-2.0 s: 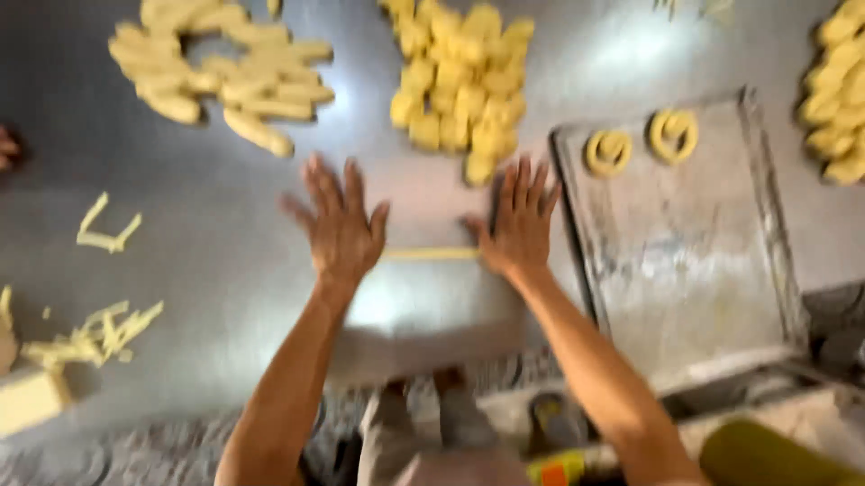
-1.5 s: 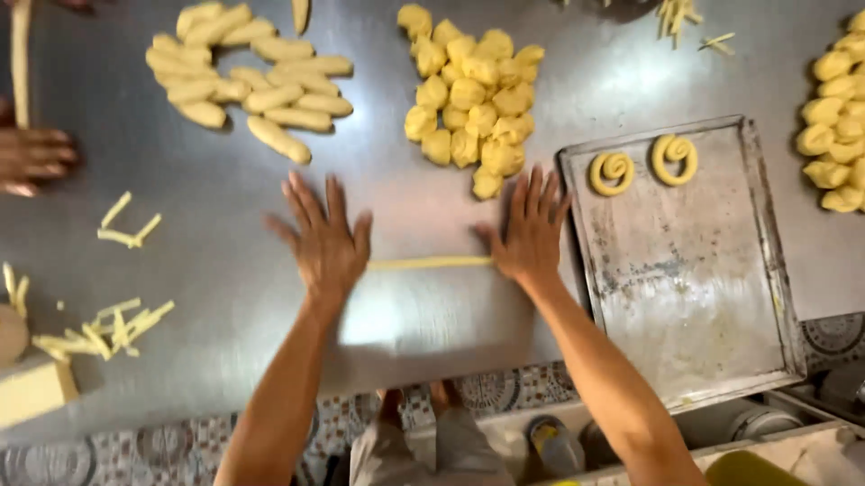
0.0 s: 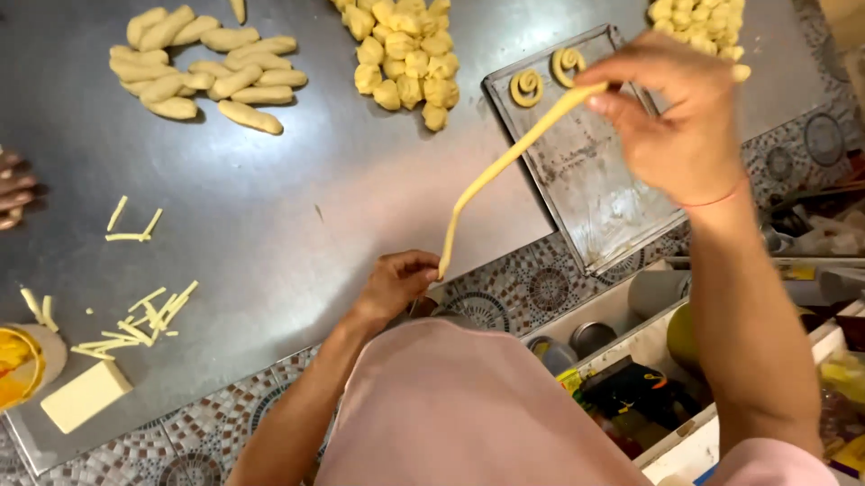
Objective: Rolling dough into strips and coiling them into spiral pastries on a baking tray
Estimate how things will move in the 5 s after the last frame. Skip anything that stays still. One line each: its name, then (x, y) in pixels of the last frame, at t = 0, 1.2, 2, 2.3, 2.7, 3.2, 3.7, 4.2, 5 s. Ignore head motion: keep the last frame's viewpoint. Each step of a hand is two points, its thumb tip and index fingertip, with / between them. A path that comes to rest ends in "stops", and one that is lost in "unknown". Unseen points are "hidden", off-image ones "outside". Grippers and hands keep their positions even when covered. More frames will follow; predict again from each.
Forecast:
yellow dough piece: (503, 162) (513, 200) (605, 52) stops
yellow dough piece: (368, 78) (368, 78) (368, 78) (363, 79) (429, 248) (389, 246) (382, 178) (413, 261) (402, 237)
left hand: (436, 271)/(441, 265) (523, 181)/(521, 200) (557, 100)/(555, 91) (394, 95)/(374, 87) (425, 248)/(423, 227) (277, 378)/(259, 352) (321, 338)/(319, 318) (394, 280)/(397, 264) (389, 242)/(365, 215)
right hand: (574, 92)/(571, 85) (529, 179)/(529, 176) (603, 50)/(605, 28) (603, 85)/(614, 50) (441, 268)/(436, 234) (377, 254)/(374, 210) (336, 184)/(346, 138) (448, 261)/(427, 253) (419, 248)/(435, 205)

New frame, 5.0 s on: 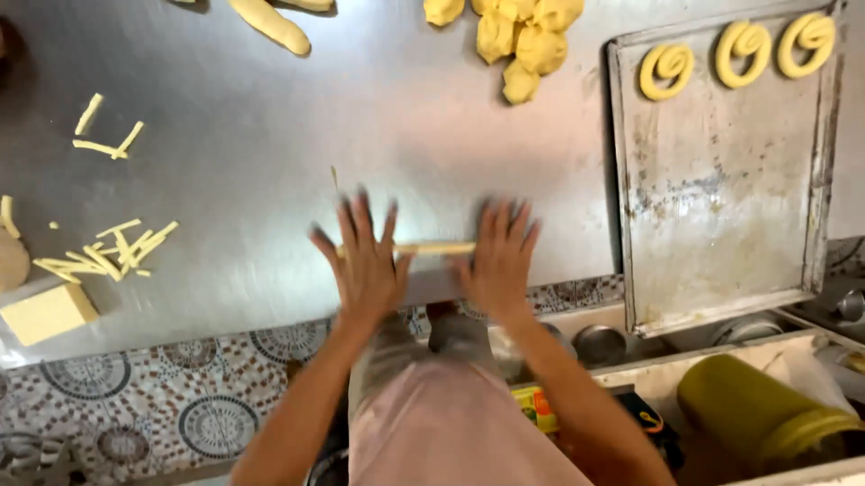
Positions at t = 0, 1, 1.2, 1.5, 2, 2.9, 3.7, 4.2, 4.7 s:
yellow dough piece: (430, 248) (431, 264) (430, 259) (428, 277) (575, 221) (659, 145) (650, 142) stops
yellow dough piece: (520, 82) (520, 82) (520, 82) (520, 82) (520, 82) (520, 82) (432, 270) (371, 206) (374, 195)
left hand: (412, 248)/(391, 205) (344, 295)/(330, 256) (314, 281)/(308, 273) (344, 239)/(342, 235) (515, 291)/(520, 283) (670, 151)/(647, 128) (420, 288)/(421, 266) (285, 360)/(278, 336) (308, 348)/(312, 332)
right hand: (447, 259)/(485, 208) (504, 287)/(525, 244) (545, 273)/(553, 259) (503, 377)/(497, 383) unknown

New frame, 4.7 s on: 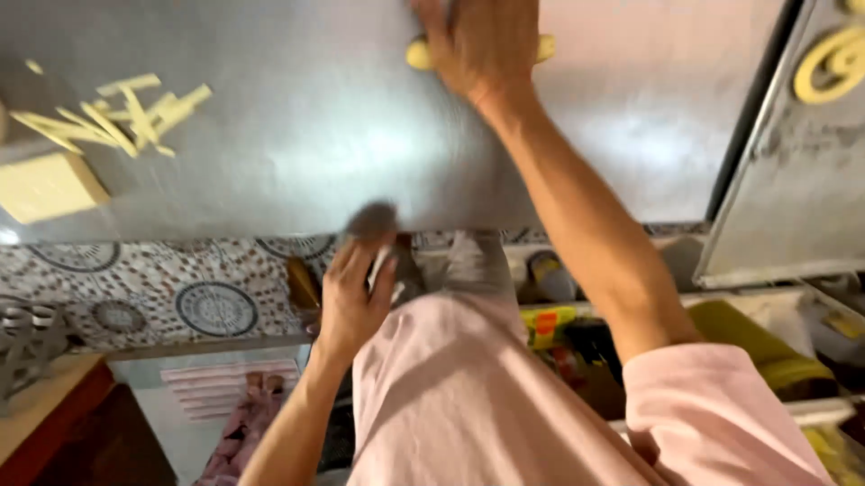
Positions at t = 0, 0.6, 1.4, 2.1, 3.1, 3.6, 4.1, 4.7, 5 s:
yellow dough piece: (482, 77) (484, 61) (482, 171) (485, 119) (486, 360) (673, 282) (771, 217) outside outside
left hand: (390, 260)/(392, 241) (496, 56)/outside (457, 225)/(448, 174) (408, 114)/(359, 57) (546, 162)/(556, 157) (657, 306)/(652, 289) (826, 182)/(804, 204) (688, 15)/outside outside

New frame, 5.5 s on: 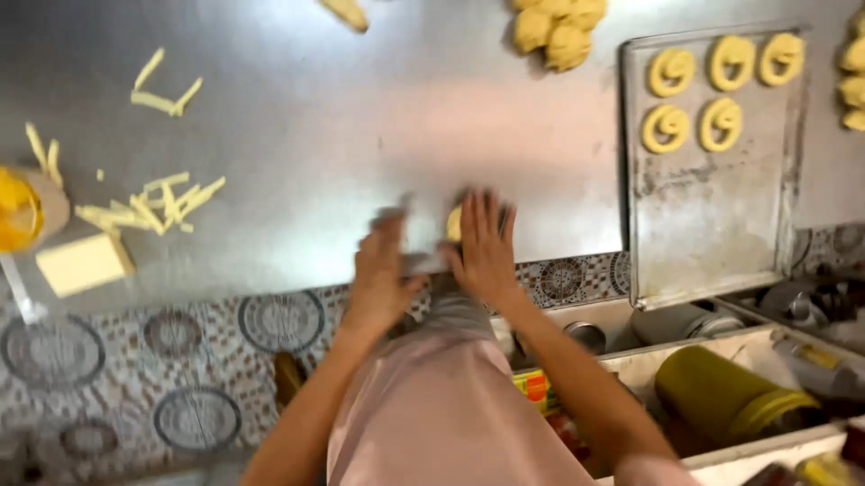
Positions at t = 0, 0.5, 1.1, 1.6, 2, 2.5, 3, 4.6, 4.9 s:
yellow dough piece: (461, 224) (437, 217) (437, 157) (450, 227) (443, 249) (440, 244) (442, 243) (663, 224) (671, 280)
left hand: (424, 277)/(411, 219) (336, 272)/(308, 244) (336, 279)/(309, 251) (424, 250)/(429, 228) (436, 266)/(435, 230) (429, 258)/(410, 217) (406, 269)/(384, 232) (548, 314)/(552, 308) (697, 280)/(674, 261)
right hand: (437, 248)/(458, 198) (390, 246)/(414, 190) (388, 146)/(414, 88) (468, 251)/(464, 213) (433, 274)/(440, 232) (442, 276)/(463, 225) (473, 264)/(497, 217) outside (727, 267)/(725, 261)

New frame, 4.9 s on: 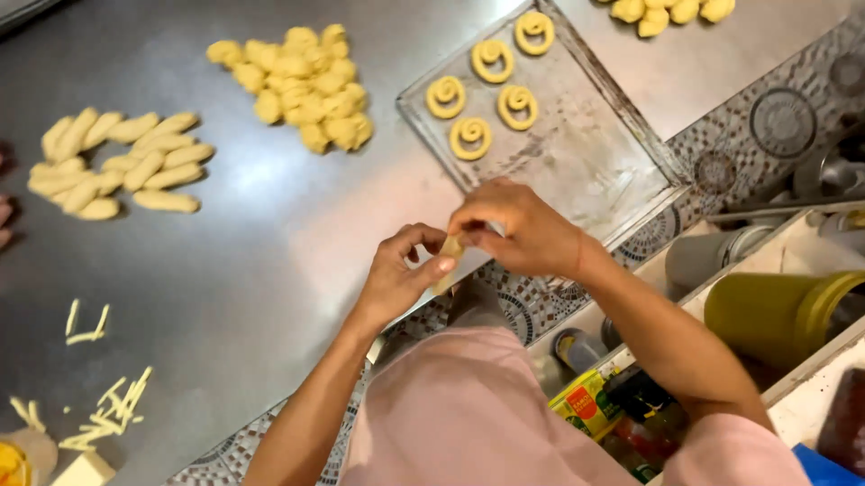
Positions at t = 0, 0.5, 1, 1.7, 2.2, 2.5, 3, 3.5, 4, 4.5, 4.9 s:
yellow dough piece: (447, 261) (550, 142) (554, 77) stops
yellow dough piece: (314, 138) (314, 138) (314, 138) (348, 300) (336, 267) (329, 247) (320, 260) (324, 302) (341, 299) (344, 292) (348, 309)
left hand: (453, 252)/(450, 242) (553, 124)/(549, 129) (395, 148)/(389, 133) (341, 314)/(326, 299) (255, 353)/(229, 343) (251, 346)/(222, 337) (252, 346)/(224, 335) (318, 331)/(292, 302) (347, 328)/(338, 288) (326, 304)/(295, 272) (319, 335)/(295, 302)
right hand: (457, 232)/(453, 228) (555, 140)/(558, 118) (583, 75)/(588, 41) (368, 323)/(352, 294) (274, 264)/(270, 222) (279, 253)/(280, 200) (277, 293)/(276, 228) (341, 325)/(323, 282) (315, 344)/(313, 294) (351, 303)/(366, 255) (372, 321)/(379, 272)

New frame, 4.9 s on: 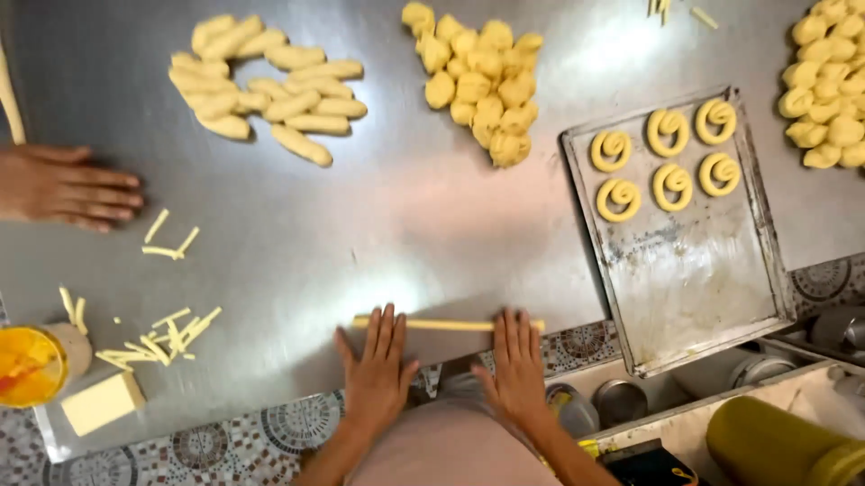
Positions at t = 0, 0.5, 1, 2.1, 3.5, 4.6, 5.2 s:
yellow dough piece: (449, 324) (449, 267) (450, 323) (671, 361) (633, 259) stops
yellow dough piece: (439, 90) (439, 90) (439, 90) (439, 90) (441, 88) (438, 296) (422, 238)
left hand: (419, 343)/(406, 301) (406, 266)/(381, 225) (364, 332)/(358, 327) (674, 344)/(660, 325) (445, 101)/(418, 72) (476, 291)/(450, 254) (454, 197)/(430, 161)
right hand: (473, 348)/(499, 302) (487, 266)/(515, 226) (539, 332)/(544, 325) (717, 358)/(721, 356) (624, 333)/(624, 317) (529, 323)/(539, 289) (528, 319)/(536, 286)

